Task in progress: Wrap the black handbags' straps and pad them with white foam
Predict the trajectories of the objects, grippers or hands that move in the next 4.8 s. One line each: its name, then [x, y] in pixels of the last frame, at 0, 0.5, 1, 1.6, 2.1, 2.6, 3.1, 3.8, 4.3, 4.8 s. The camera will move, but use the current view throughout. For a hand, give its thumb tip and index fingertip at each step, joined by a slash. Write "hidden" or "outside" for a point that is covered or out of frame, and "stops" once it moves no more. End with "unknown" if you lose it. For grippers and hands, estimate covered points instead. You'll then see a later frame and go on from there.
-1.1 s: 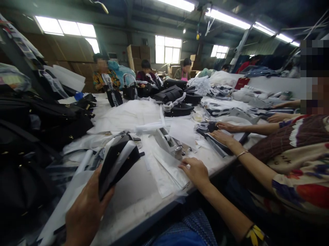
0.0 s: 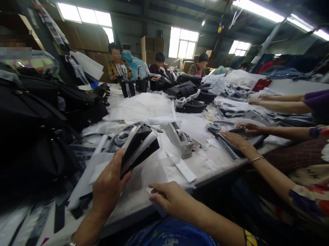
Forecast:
black handbag with white foam padding: [135, 153] [136, 151] [137, 160] [132, 170] [132, 170] [132, 170] [129, 146] [127, 146] [134, 148] [126, 168]
translucent wrapping strip: [154, 188] [154, 201] [154, 204] hidden hidden hidden [153, 182] [151, 181] [154, 197] [152, 201]
left hand: [129, 167]/[123, 150] [130, 166]/[124, 149] [137, 172]/[140, 157] [140, 184]/[152, 174] [144, 192]/[153, 182] [134, 185]/[146, 174] [123, 163]/[112, 146] [121, 164]/[109, 147] [126, 165]/[118, 149] [133, 180]/[147, 168]
right hand: [152, 196]/[147, 190] [132, 196]/[124, 183] [149, 185]/[141, 183] [161, 138]/[159, 141] [159, 153]/[155, 154] [148, 141]/[146, 142] [164, 162]/[157, 158] [150, 151]/[148, 143] [141, 176]/[138, 164] [150, 148]/[146, 147]

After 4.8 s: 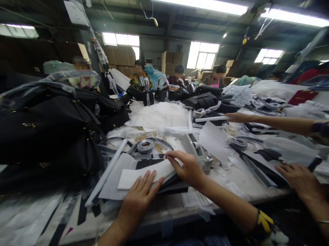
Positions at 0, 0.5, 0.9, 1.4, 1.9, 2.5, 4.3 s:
translucent wrapping strip: [167, 217] [155, 148] [156, 152] [169, 178] [170, 178] [164, 176] [164, 172]
left hand: [149, 190]/[162, 179] [149, 202]/[162, 190] [148, 198]/[162, 187] [151, 196]/[162, 183] [153, 197]/[165, 183] [167, 196]/[165, 180] [162, 192]/[168, 181]
right hand: [168, 160]/[164, 158] [155, 148]/[152, 146] [158, 143]/[157, 143] [175, 186]/[169, 189] [174, 207]/[168, 192] [173, 188]/[166, 183] [169, 156]/[163, 160]

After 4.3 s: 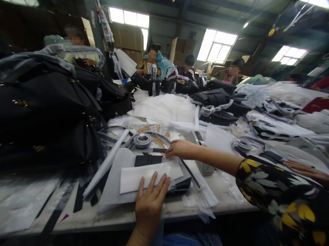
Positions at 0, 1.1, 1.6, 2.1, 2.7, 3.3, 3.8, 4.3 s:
translucent wrapping strip: [166, 168] [174, 245] [171, 200] [169, 173] [167, 173] [168, 173] [169, 175] [171, 176]
left hand: [163, 190]/[170, 179] [166, 187]/[172, 177] [166, 192]/[169, 179] [167, 192]/[169, 184] [163, 191]/[171, 181] [157, 194]/[171, 182] [157, 194]/[174, 183] [157, 195]/[174, 185]
right hand: [173, 153]/[166, 156] [188, 245]/outside unknown

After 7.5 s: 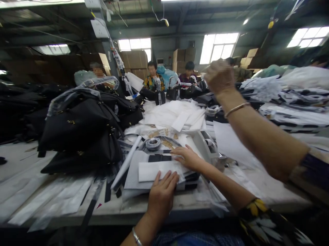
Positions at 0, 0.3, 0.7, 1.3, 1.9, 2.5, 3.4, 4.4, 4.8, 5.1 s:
black handbag with white foam padding: [158, 172] [158, 172] [162, 172] [155, 157] [153, 155] [150, 147] [160, 154] [182, 179] stops
translucent wrapping strip: [178, 171] [174, 168] [177, 174] [160, 152] [160, 147] [156, 137] [173, 147] [200, 180] stops
translucent wrapping strip: hidden hidden hidden hidden [189, 155] [186, 164] [170, 194] [160, 156] [155, 156] [161, 143]
left hand: [172, 185]/[179, 175] [157, 187]/[163, 173] [140, 187]/[150, 175] [141, 183]/[141, 170] [143, 177]/[139, 164] [141, 171]/[134, 157] [147, 178]/[147, 167] [159, 203]/[171, 197] [164, 205]/[174, 200] [171, 206]/[177, 198]

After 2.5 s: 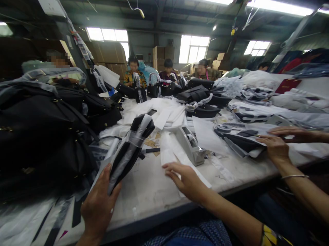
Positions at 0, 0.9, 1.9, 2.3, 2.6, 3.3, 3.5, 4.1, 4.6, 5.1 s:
black handbag with white foam padding: [129, 150] [141, 157] [164, 181] stops
translucent wrapping strip: [135, 139] [155, 148] [184, 177] stops
translucent wrapping strip: [169, 164] [155, 198] [142, 159] [135, 160] [141, 145] [144, 210] [146, 211] [146, 194] [144, 185] [146, 186]
left hand: [119, 180]/[108, 166] [126, 186]/[125, 174] [141, 213]/[155, 203] [147, 214]/[158, 205] [156, 210]/[162, 200] [145, 214]/[149, 205] [141, 213]/[144, 204] [141, 213]/[147, 200] [142, 210]/[150, 196] [144, 210]/[151, 197]
right hand: [168, 174]/[164, 174] [148, 192]/[146, 175] [139, 161]/[141, 161] [131, 147]/[134, 151] [144, 159]/[145, 155] [153, 201]/[144, 206] [154, 205]/[144, 209] [154, 207]/[147, 201] [156, 208]/[149, 204] [170, 221]/[159, 222]

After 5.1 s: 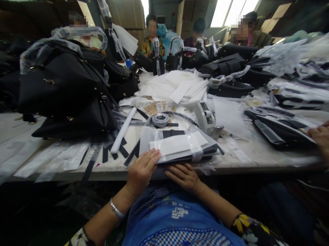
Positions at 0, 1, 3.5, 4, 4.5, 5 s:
translucent wrapping strip: [158, 145] [160, 193] hidden [158, 147] [157, 150] [156, 149]
right hand: [175, 176]/[166, 174] [170, 194]/[156, 191] [225, 128]/[225, 132] [221, 136]/[220, 139] [157, 145]/[159, 144] [156, 144]/[158, 135]

